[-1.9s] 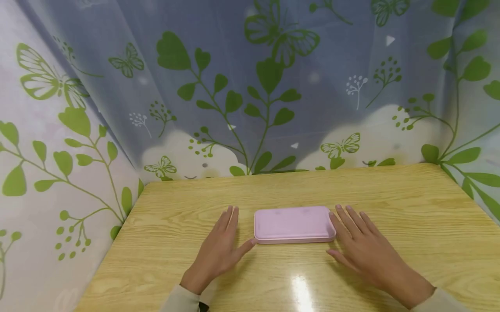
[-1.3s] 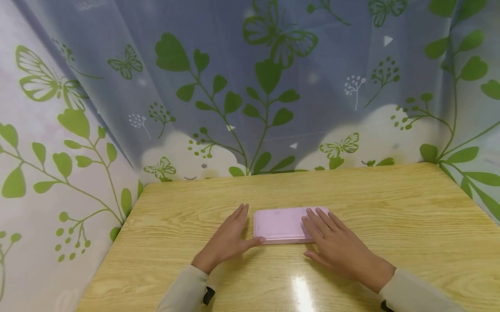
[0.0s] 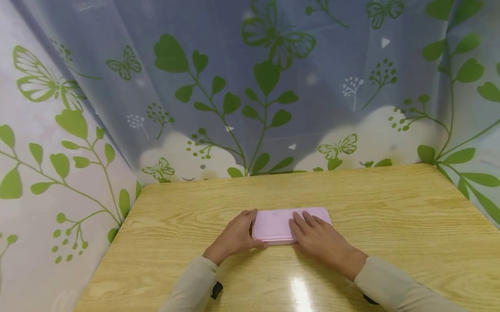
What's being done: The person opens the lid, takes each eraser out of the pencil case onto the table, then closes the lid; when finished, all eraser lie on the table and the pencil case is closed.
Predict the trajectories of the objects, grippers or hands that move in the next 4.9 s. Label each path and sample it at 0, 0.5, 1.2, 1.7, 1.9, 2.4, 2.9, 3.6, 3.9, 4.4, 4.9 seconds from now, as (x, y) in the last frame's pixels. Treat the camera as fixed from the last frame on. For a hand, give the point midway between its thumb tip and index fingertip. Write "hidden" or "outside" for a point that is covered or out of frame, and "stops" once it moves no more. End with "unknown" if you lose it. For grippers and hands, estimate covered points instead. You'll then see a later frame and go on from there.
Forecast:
right hand: (291, 228) (288, 227) (289, 229) (288, 229) (289, 230) (289, 229) (290, 229) (289, 229) (292, 227) (298, 226) (319, 222)

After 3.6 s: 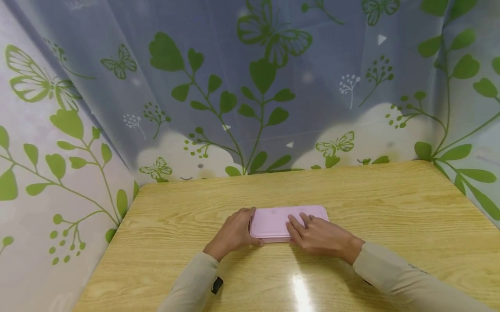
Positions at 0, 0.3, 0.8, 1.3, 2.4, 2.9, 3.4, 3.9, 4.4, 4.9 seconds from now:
pink pencil case: (288, 224) (289, 224) (288, 223) (289, 223) (290, 221) (289, 217) (290, 213) stops
left hand: (260, 221) (260, 221) (260, 219) (257, 215) (255, 204) stops
right hand: (287, 227) (290, 225) (296, 224) (317, 219) (322, 198) (318, 186) (316, 177) (319, 185) (314, 199) (305, 210)

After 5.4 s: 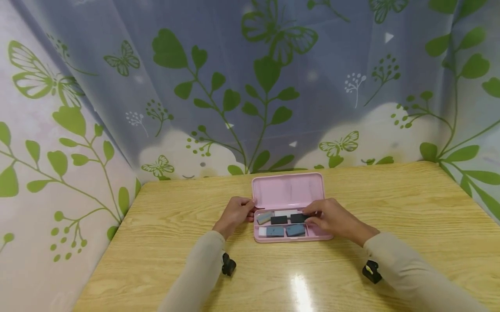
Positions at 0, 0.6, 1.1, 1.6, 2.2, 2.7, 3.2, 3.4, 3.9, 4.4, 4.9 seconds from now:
black eraser: (299, 218) (299, 218) (299, 217) (306, 211) (326, 205) (344, 203) (349, 206) stops
right hand: (302, 215) (302, 214) (302, 213) (309, 209) (327, 204) (344, 202) (348, 205) (349, 205) (350, 204) (341, 206) (326, 210)

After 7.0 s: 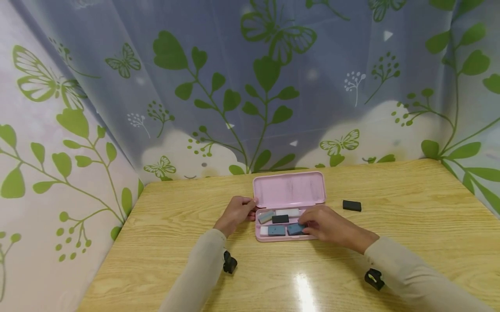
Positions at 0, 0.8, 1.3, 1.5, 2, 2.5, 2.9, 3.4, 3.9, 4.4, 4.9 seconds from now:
blue eraser: (296, 229) (298, 227) (307, 220) (314, 217) (332, 211) (349, 206) (361, 201) (370, 200) stops
right hand: (298, 225) (300, 223) (310, 217) (315, 214) (333, 210) (349, 205) (360, 201) (368, 199) (369, 202) (361, 200) (344, 201)

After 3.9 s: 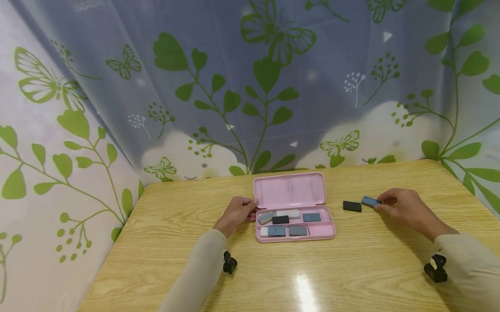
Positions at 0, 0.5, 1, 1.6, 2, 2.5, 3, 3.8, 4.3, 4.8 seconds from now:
blue eraser: (312, 218) (312, 218) (312, 218) (312, 218) (312, 218) (312, 218) (310, 219) (310, 218) (311, 217) (319, 210)
right hand: (369, 202) (361, 200) (344, 202) (323, 207) (317, 211) (313, 213) (311, 215) (311, 215) (312, 213) (320, 210)

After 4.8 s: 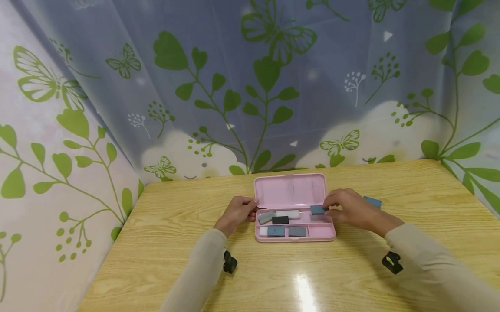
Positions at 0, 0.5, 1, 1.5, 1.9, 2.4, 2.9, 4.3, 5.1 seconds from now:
blue eraser: (319, 210) (334, 208) (350, 213) (355, 217) stops
right hand: (320, 209) (336, 209) (349, 213) (355, 217) (356, 217) (354, 215) (332, 209) (287, 213) (284, 216)

